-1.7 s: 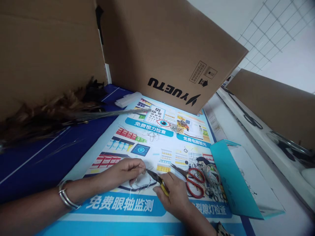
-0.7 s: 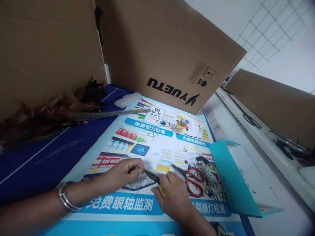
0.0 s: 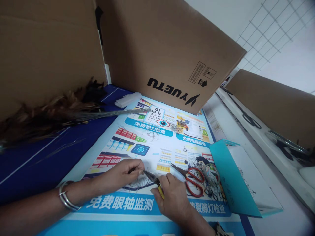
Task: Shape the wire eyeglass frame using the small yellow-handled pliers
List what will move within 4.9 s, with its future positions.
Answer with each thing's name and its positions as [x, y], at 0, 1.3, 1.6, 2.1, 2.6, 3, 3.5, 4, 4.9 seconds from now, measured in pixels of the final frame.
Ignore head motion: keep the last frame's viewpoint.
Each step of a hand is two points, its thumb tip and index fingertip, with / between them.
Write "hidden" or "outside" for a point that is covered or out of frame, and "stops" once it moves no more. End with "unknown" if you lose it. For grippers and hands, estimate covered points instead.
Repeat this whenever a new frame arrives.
small yellow-handled pliers: [156, 180] [160, 176] [160, 176] [159, 177] [158, 177] [156, 179] [155, 177] [158, 175] [160, 174]
thin wire eyeglass frame: [138, 180] [143, 171] [144, 172] [144, 174] [144, 174] [143, 175] [142, 176] stops
left hand: [141, 172]/[137, 176] [144, 160]/[139, 168] [144, 162]/[142, 167] [145, 165]/[144, 166] [145, 162]/[144, 161] [146, 161]/[143, 162] [145, 163]/[144, 164] [146, 163]/[146, 165] [146, 167]/[145, 170]
right hand: [155, 189]/[159, 185] [159, 186]/[161, 177] [159, 186]/[161, 178] [158, 187]/[161, 178] [157, 186]/[161, 177] [156, 187]/[162, 176] [157, 184]/[162, 174] stops

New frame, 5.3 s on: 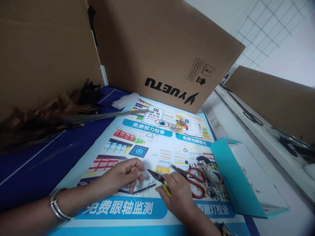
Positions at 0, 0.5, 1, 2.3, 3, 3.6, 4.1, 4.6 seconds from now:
thin wire eyeglass frame: [141, 181] [141, 182] [140, 182] [138, 184] [137, 185] stops
left hand: [146, 171]/[143, 173] [146, 171]/[142, 175] [145, 174]/[145, 176] [144, 177]/[145, 178] [145, 178]/[144, 180] [143, 175]/[141, 180] [143, 176]/[141, 182] [143, 176]/[139, 184]
right hand: [158, 185]/[162, 177] [158, 187]/[161, 181] [157, 188]/[160, 180] [156, 190]/[158, 181] stops

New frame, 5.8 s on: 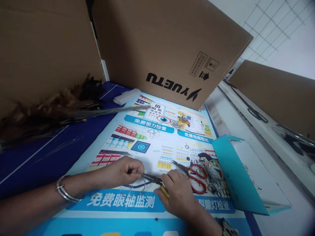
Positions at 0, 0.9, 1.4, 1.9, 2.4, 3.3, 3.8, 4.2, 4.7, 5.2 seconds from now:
small yellow-handled pliers: [157, 181] [155, 183] [163, 171] [162, 170] [162, 170] [162, 170] [162, 170] [162, 170] [162, 170] [165, 172]
thin wire eyeglass frame: [136, 182] [137, 181] [140, 168] [140, 166] [140, 164] [141, 164] [140, 163] [140, 163] [139, 168] [140, 171]
left hand: [139, 176]/[137, 180] [138, 178]/[136, 182] [142, 157]/[141, 161] [142, 155]/[142, 159] [142, 153]/[140, 157] [142, 153]/[141, 157] [141, 152]/[141, 156] [141, 152]/[141, 155] [143, 159]/[143, 161] [145, 163]/[144, 167]
right hand: [157, 189]/[162, 184] [156, 192]/[160, 186] [160, 179]/[164, 166] [162, 179]/[164, 167] [177, 176]/[172, 174] [180, 179]/[172, 170] unknown

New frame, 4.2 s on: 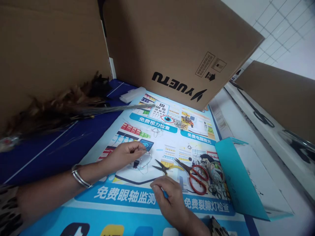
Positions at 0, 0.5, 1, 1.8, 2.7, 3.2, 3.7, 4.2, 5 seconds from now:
thin wire eyeglass frame: [144, 161] [143, 166] [144, 169] [142, 174] [141, 176] [144, 172] stops
left hand: [145, 151]/[145, 154] [147, 157]/[146, 160] [149, 162]/[147, 165] [150, 166]/[145, 171] [146, 170]/[141, 175] [150, 164]/[150, 164] [149, 164]/[149, 164] [149, 165]/[144, 168] [149, 163]/[147, 167]
right hand: [155, 186]/[150, 189] [162, 178]/[160, 172] [170, 181]/[169, 170] [161, 176]/[162, 170] [159, 177]/[164, 176] [162, 175]/[166, 178] [162, 175]/[167, 182] [161, 177]/[168, 183] [160, 180]/[163, 178]

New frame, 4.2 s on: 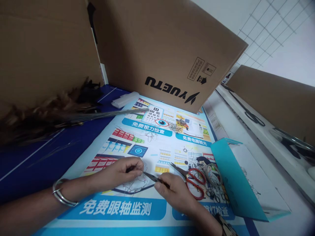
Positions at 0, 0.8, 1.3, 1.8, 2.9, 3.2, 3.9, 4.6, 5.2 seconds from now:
small yellow-handled pliers: [155, 179] [155, 179] [155, 179] [156, 180] [156, 181] [155, 181] [157, 178] [154, 181] [152, 186]
thin wire eyeglass frame: [135, 181] [135, 181] [135, 181] [136, 180] [138, 182] [137, 181] [140, 180] [138, 184] [133, 189]
left hand: [142, 171]/[137, 175] [142, 169]/[140, 174] [141, 170]/[139, 175] [142, 170]/[140, 172] [145, 172]/[141, 173] [142, 172]/[139, 173] [140, 170]/[138, 173] [143, 173]/[140, 177] [143, 179]/[138, 183]
right hand: [155, 184]/[163, 190] [154, 187]/[157, 185] [155, 185]/[157, 184] [155, 184]/[161, 191] [154, 185]/[162, 191] [154, 187]/[162, 191] [156, 185]/[158, 183] [154, 189]/[158, 190] [152, 192]/[158, 194]

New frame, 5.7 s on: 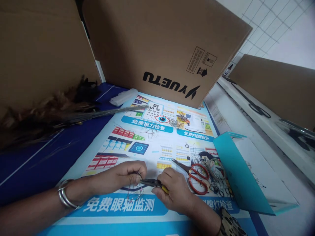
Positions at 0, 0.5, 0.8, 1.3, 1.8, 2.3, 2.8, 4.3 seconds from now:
left hand: [144, 178]/[139, 182] [144, 180]/[139, 185] [143, 181]/[139, 188] [143, 184]/[139, 190] [144, 185]/[140, 190] [143, 183]/[139, 189] [143, 179]/[139, 185] [143, 172]/[139, 177]
right hand: [153, 190]/[159, 187] [151, 192]/[158, 189] [151, 194]/[158, 190] [150, 197]/[158, 191] [150, 196]/[158, 192] [150, 196]/[159, 193] [151, 191]/[156, 185] [156, 182]/[160, 183]

